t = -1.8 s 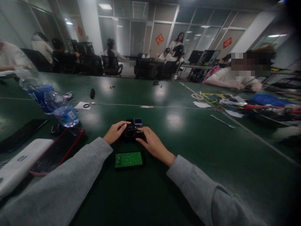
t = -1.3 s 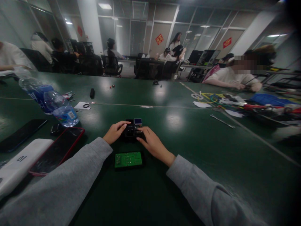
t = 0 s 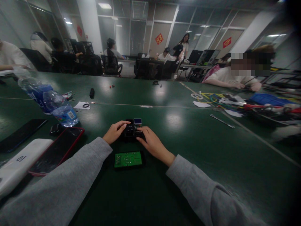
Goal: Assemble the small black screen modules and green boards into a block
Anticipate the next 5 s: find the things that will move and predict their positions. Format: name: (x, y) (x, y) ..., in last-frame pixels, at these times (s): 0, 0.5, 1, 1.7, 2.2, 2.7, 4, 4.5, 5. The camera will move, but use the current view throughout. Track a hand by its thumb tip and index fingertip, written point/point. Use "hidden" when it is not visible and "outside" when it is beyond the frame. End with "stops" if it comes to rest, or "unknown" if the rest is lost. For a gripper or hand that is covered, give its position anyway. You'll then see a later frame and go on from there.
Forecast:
circuit board with small screen: (138, 127) (138, 127) (138, 127) (138, 127) (138, 127) (138, 127) (138, 128) (142, 127) (146, 127)
right hand: (138, 138)/(137, 130) (138, 139)/(137, 130) (138, 139)/(137, 130) (139, 139)/(138, 130) (139, 138)/(138, 130) (139, 139)/(138, 130) (138, 139)/(137, 130) (141, 137)/(142, 129) (147, 131)/(149, 125)

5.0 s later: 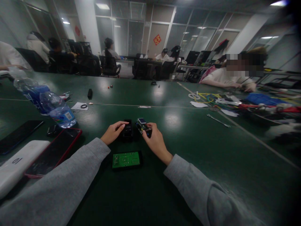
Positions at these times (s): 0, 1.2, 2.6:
right hand: (145, 131)/(147, 125) (153, 125)/(153, 123) (148, 132)/(145, 125)

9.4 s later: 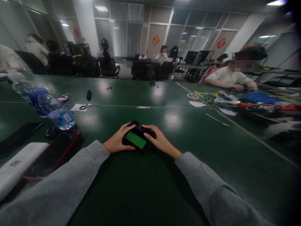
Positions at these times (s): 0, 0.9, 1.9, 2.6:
circuit board with small screen: (142, 129) (142, 129) (147, 125) (147, 123)
black plastic module casing: (143, 131) (143, 131) (147, 127) (147, 125)
left hand: (133, 150)/(136, 125) (133, 150)/(137, 130) (133, 143)/(133, 128) (131, 144)/(132, 131)
right hand: (146, 135)/(144, 126) (145, 138)/(144, 127) (151, 132)/(150, 123) (138, 144)/(141, 128)

